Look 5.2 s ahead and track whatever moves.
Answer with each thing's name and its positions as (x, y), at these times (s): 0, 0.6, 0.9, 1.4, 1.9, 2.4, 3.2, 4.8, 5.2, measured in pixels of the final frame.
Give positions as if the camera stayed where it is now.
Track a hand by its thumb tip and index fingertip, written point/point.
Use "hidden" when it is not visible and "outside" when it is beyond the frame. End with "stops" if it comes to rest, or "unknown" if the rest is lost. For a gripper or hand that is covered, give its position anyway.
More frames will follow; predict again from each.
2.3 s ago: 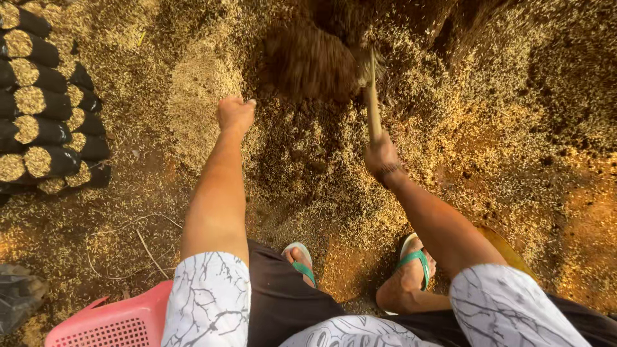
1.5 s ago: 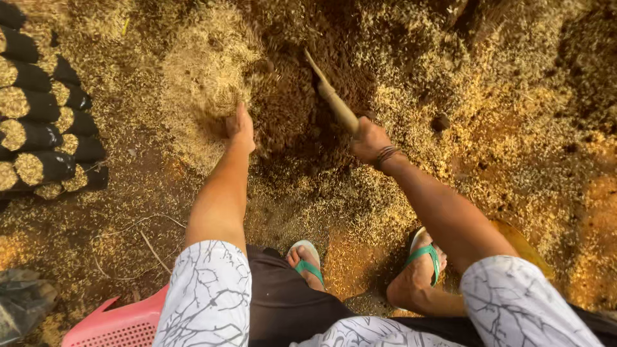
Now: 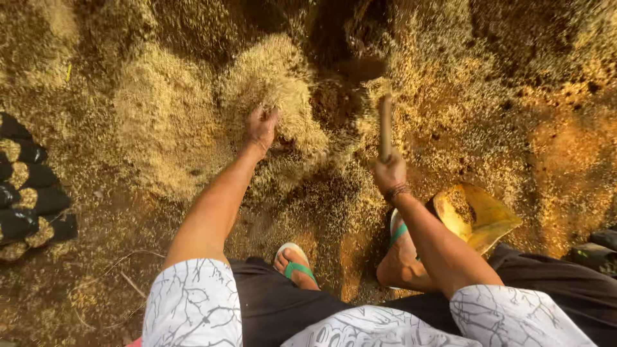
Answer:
small hoe with wooden handle: (386, 111) (348, 164) (394, 97) (376, 98) (366, 111) (397, 128) (372, 111) (365, 136) (406, 168)
left hand: (284, 106)/(247, 91) (306, 118)/(277, 130) (290, 77)/(273, 98) (262, 107)/(223, 109) (300, 113)/(269, 103) (277, 121)/(241, 132) (284, 72)/(278, 72) (265, 125)/(244, 141) (299, 156)/(277, 172)
right hand: (373, 160)/(379, 150) (338, 196)/(342, 192) (381, 157)/(391, 152) (374, 156)/(382, 144) (369, 166)/(370, 156) (378, 175)/(385, 169) (374, 174)/(379, 164) (390, 169)/(373, 166) (372, 194)/(368, 201)

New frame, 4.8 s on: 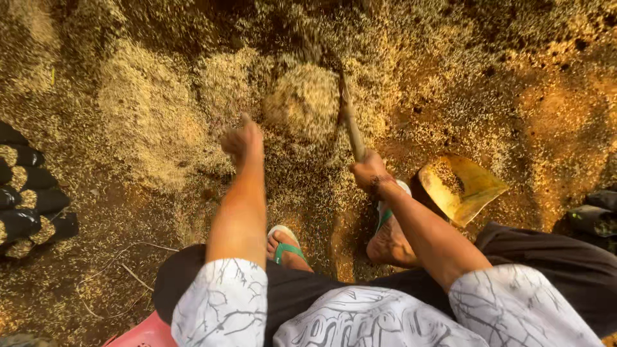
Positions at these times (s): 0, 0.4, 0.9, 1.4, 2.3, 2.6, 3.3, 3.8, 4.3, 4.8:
small hoe with wooden handle: (348, 116) (391, 144) (360, 113) (358, 81) (298, 71) (240, 85) (351, 50) (367, 105) (368, 126) (359, 164)
left hand: (246, 113)/(229, 131) (284, 141)/(266, 159) (272, 58)/(265, 74) (230, 136)/(222, 154) (214, 121)/(204, 150) (172, 151)/(161, 178) (268, 72)/(268, 63) (299, 110)/(279, 112) (300, 160)/(280, 172) (300, 135)/(301, 146)
right hand: (375, 146)/(358, 145) (359, 173)/(357, 180) (353, 168)/(356, 155) (350, 142)/(359, 121) (321, 130)/(319, 122) (277, 126)/(278, 118) (375, 110)/(381, 103) (375, 159)/(376, 149) (370, 173)/(376, 166) (342, 190)/(346, 193)

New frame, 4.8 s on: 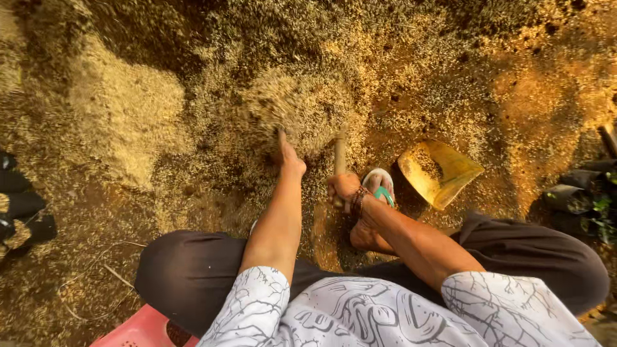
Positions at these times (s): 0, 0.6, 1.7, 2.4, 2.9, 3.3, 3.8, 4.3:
small hoe with wooden handle: (340, 154) (325, 97) (422, 55) (352, 116) (344, 154) (351, 81) (510, 110) (483, 154)
left hand: (280, 128)/(282, 139) (241, 117)/(226, 133) (289, 140)/(259, 149) (287, 139)/(261, 147) (288, 137)/(292, 147) (283, 115)/(296, 132) (282, 137)/(283, 155) (279, 153)/(266, 164)
right hand: (325, 181)/(329, 184) (331, 144)/(335, 129) (392, 72)/(389, 74) (351, 166)/(355, 161) (325, 187)/(325, 188) (383, 134)/(393, 126) (539, 148)/(543, 148) (490, 177)/(502, 176)

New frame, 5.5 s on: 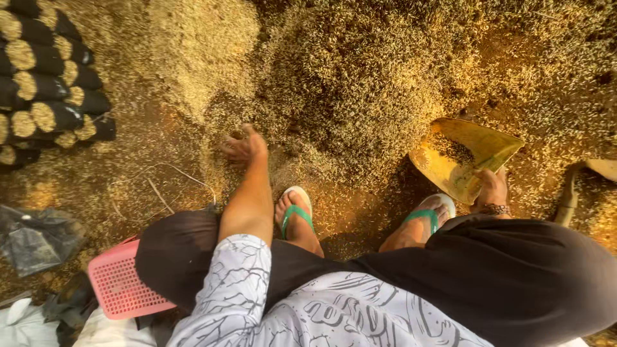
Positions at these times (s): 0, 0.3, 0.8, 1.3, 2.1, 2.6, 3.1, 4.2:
yellow plastic scoop: (465, 157) (475, 144) (480, 152) (476, 168) (402, 110) (418, 130) hidden (487, 103)
left hand: (248, 122)/(222, 134) (286, 95)/(250, 88) (275, 100)/(274, 116) (293, 95)/(291, 108) (366, 77)/(331, 71) (307, 78)/(302, 68) (325, 92)/(308, 85) (294, 85)/(278, 87)
right hand: (481, 170)/(484, 159) (491, 169)/(502, 148) (494, 177)/(502, 157) (486, 180)/(493, 168) (396, 121)/(397, 107) (432, 138)/(416, 135) unknown

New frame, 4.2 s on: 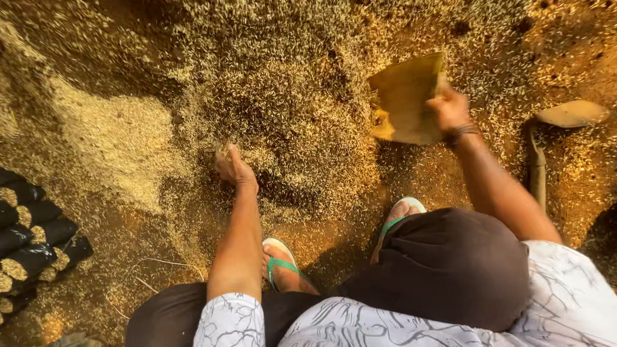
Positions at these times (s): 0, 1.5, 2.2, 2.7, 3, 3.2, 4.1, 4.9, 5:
yellow plastic scoop: (410, 100) (481, 13) (305, 110) (283, 129) (334, 27) (312, 122) (331, 146) outside (445, 8)
left hand: (230, 144)/(219, 147) (262, 153)/(244, 150) (263, 156)/(236, 157) (226, 96)/(201, 88) (237, 111)/(212, 109) (261, 125)/(248, 123) (290, 145)/(277, 143) (266, 145)/(249, 139) (269, 154)/(246, 150)
right hand: (428, 102)/(429, 81) (474, 16)/(522, 14) (324, 111)/(303, 75) (302, 133)/(270, 113) (354, 36)/outside (338, 128)/(319, 106) (346, 155)/(347, 129) outside (449, 6)/outside

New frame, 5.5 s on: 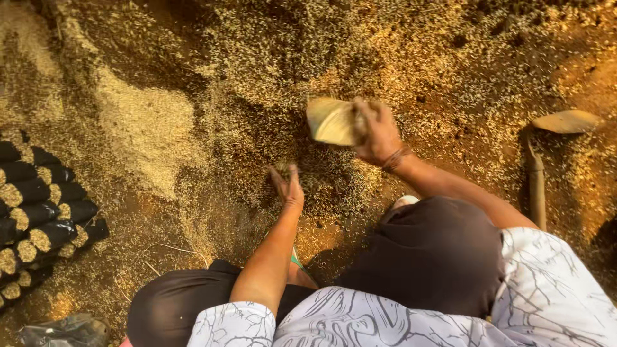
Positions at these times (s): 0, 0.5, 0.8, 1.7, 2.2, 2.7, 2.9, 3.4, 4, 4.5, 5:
yellow plastic scoop: (335, 121) (295, 85) (231, 86) (371, 86) (364, 126) (366, 113) outside (404, 107) (404, 160) (364, 176) (341, 174)
left hand: (290, 164)/(266, 166) (258, 140)/(248, 144) (219, 112)/(200, 106) (276, 128)/(276, 119) (297, 114)/(284, 110) (260, 109)/(255, 98) (258, 121)/(251, 114) (275, 147)/(261, 148) (282, 154)/(262, 153) (289, 138)/(280, 133) (312, 137)/(307, 129)
right hand: (361, 132)/(360, 97) (319, 83)/(306, 49) (254, 102)/(210, 89) (402, 84)/(403, 56) (371, 137)/(370, 125) (361, 118)/(364, 117) outside (416, 119)/(457, 86) (424, 162)/(426, 148) (362, 184)/(359, 173) (338, 171)/(328, 173)

